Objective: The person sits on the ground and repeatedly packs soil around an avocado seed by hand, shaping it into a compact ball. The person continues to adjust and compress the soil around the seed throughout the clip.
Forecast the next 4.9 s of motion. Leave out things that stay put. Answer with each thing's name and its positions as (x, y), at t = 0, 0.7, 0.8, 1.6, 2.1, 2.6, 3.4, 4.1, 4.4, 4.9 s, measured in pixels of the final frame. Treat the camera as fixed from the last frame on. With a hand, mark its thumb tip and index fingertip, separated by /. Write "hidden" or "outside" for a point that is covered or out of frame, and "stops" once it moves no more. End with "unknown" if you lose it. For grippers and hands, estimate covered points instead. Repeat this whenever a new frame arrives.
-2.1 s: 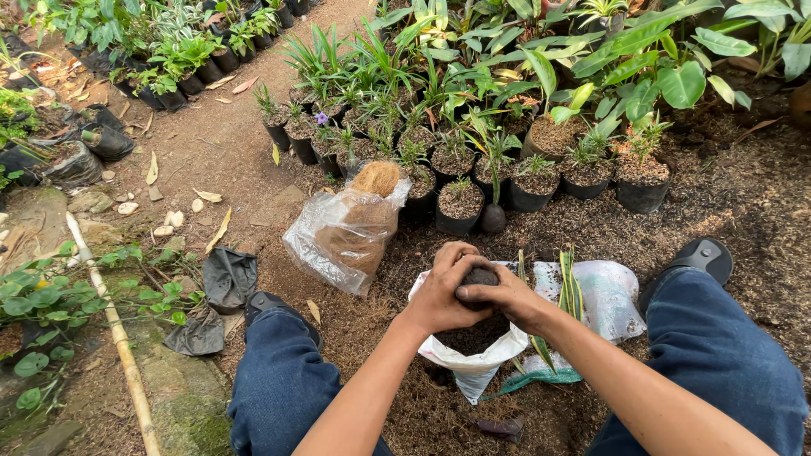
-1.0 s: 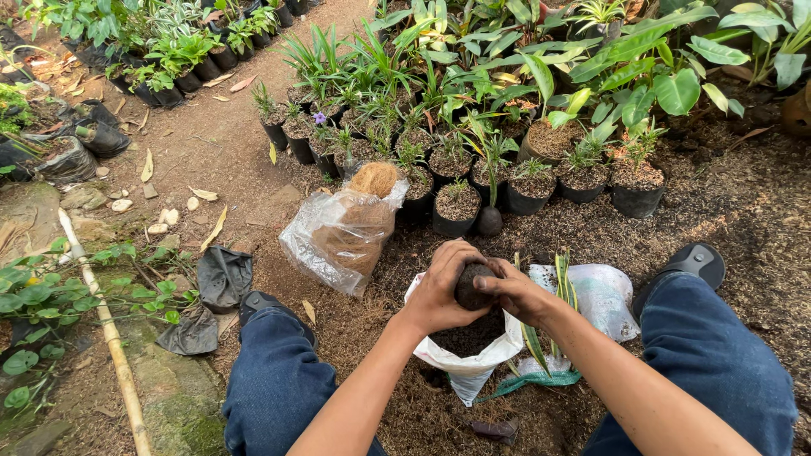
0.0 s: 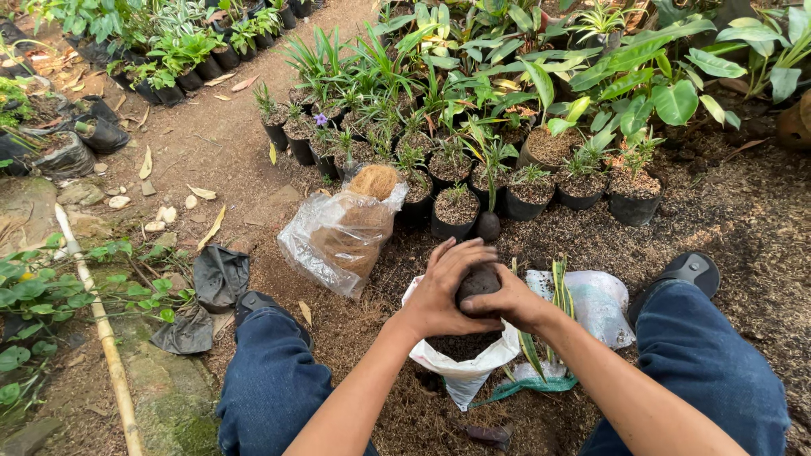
left hand: (492, 324)/(490, 261) (502, 322)/(495, 276) (497, 322)/(493, 265) (492, 320)/(489, 256) (489, 314)/(490, 261) (487, 319)/(492, 277) (493, 321)/(506, 285) (495, 325)/(499, 267) (491, 319)/(496, 274) (491, 313)/(491, 254)
right hand: (471, 305)/(458, 272) (480, 306)/(461, 274) (475, 305)/(461, 273) (476, 298)/(470, 265) (483, 305)/(466, 271) (491, 312)/(465, 270) (483, 311)/(459, 284) (471, 303)/(460, 271) (475, 308)/(464, 272) (463, 295)/(462, 264)

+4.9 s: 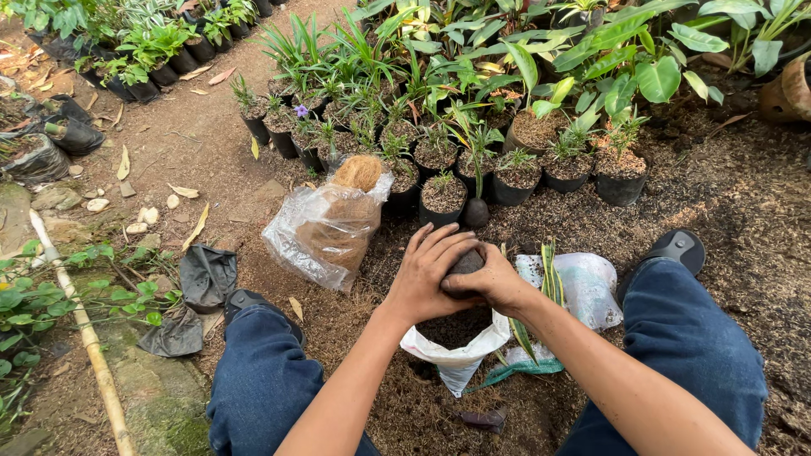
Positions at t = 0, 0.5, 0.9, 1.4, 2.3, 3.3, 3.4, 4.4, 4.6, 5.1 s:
right hand: (450, 283)/(449, 252) (450, 288)/(449, 252) (459, 283)/(452, 251) (454, 275)/(452, 252) (474, 272)/(461, 249) (457, 290)/(446, 263) (454, 290)/(445, 264) (469, 293)/(451, 259) (459, 291)/(451, 259) (469, 288)/(452, 256)

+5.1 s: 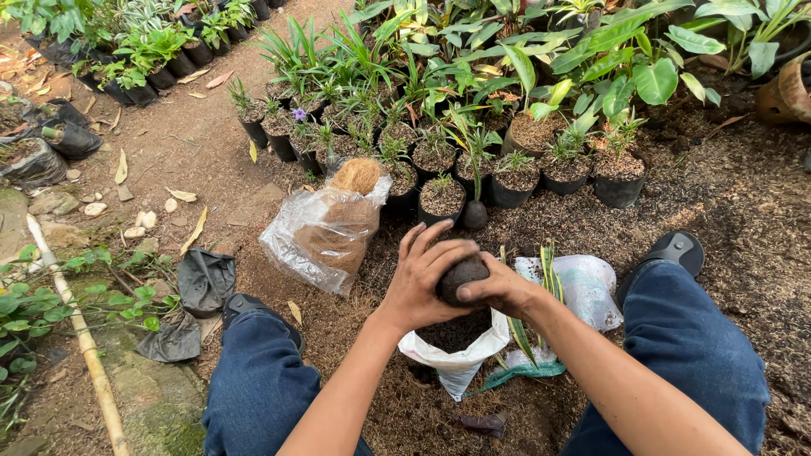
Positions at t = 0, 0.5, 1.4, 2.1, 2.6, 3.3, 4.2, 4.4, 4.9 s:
dark soil ball: (463, 280) (461, 271) (460, 269) (470, 258) stops
left hand: (473, 302)/(473, 250) (471, 292)/(463, 242) (464, 294)/(451, 248) (448, 292)/(451, 255) (452, 273)/(461, 253) (453, 274)/(456, 259) (453, 274)/(454, 263) (454, 273)/(455, 258) (454, 277)/(460, 263)
right hand: (466, 293)/(449, 261) (455, 280)/(446, 260) (445, 289)/(439, 265) (447, 284)/(454, 249) (454, 276)/(467, 242) stops

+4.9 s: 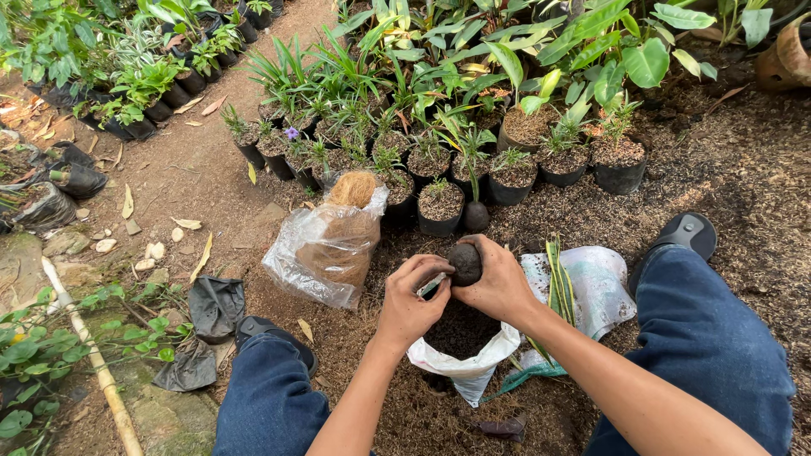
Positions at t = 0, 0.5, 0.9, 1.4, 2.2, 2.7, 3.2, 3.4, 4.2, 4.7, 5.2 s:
dark soil ball: (463, 265) (460, 268) (458, 268) (456, 270) (468, 265) (476, 264) (461, 271) (458, 274) (488, 250) (444, 278) (458, 294)
left hand: (446, 284)/(450, 269) (445, 274)/(445, 263) (445, 280)/(443, 268) (445, 282)/(441, 272) (435, 287)/(436, 269) (446, 289)/(443, 276) (459, 280)/(456, 267) (454, 280)/(450, 269) (437, 302)/(439, 257) (467, 302)/(447, 251) (472, 321)/(466, 267)
right hand: (450, 284)/(461, 244) (446, 290)/(458, 247) (447, 289)/(457, 247) (450, 290)/(456, 250) (449, 285)/(466, 246) (457, 284)/(472, 245) (454, 290)/(460, 246) (451, 293)/(456, 249) (471, 250)/(471, 246) (473, 249)/(451, 261) (451, 298)/(439, 272)

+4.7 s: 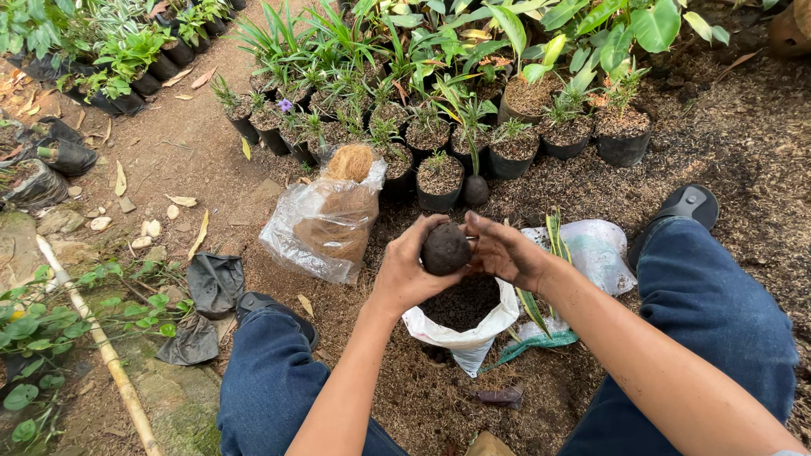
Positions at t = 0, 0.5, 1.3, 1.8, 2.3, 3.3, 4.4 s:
dark soil ball: (445, 250) (459, 266) (465, 273) (469, 260) (461, 271) (469, 272) (463, 276)
left hand: (468, 273)/(448, 222) (473, 292)/(468, 238) (484, 293)/(478, 248) (491, 293)/(472, 220) (479, 297)/(472, 247) (485, 292)/(478, 243) (479, 300)/(473, 249)
right hand: (474, 220)/(452, 233) (452, 269)/(440, 244) (470, 258)/(451, 244) (455, 272)/(447, 246) (446, 286)/(442, 267) (453, 290)/(446, 261) (450, 282)/(438, 252)

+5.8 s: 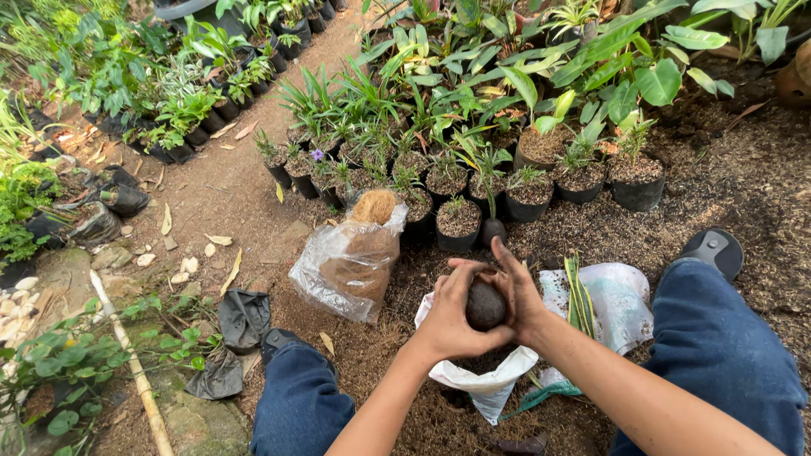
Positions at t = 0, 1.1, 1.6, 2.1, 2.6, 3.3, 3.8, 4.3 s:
left hand: (504, 335)/(487, 271) (482, 273)/(469, 253) (472, 277)/(474, 252) (479, 281)/(485, 289) (449, 274)/(439, 250) (459, 279)/(450, 258) (500, 294)/(487, 258) (465, 273)/(439, 245)
right hand: (499, 241)/(463, 270) (474, 270)/(462, 288) (485, 262)/(475, 257) (495, 259)/(486, 254) (477, 262)/(447, 274) (473, 275)/(460, 286) (507, 250)/(485, 251) (480, 257)/(453, 263)

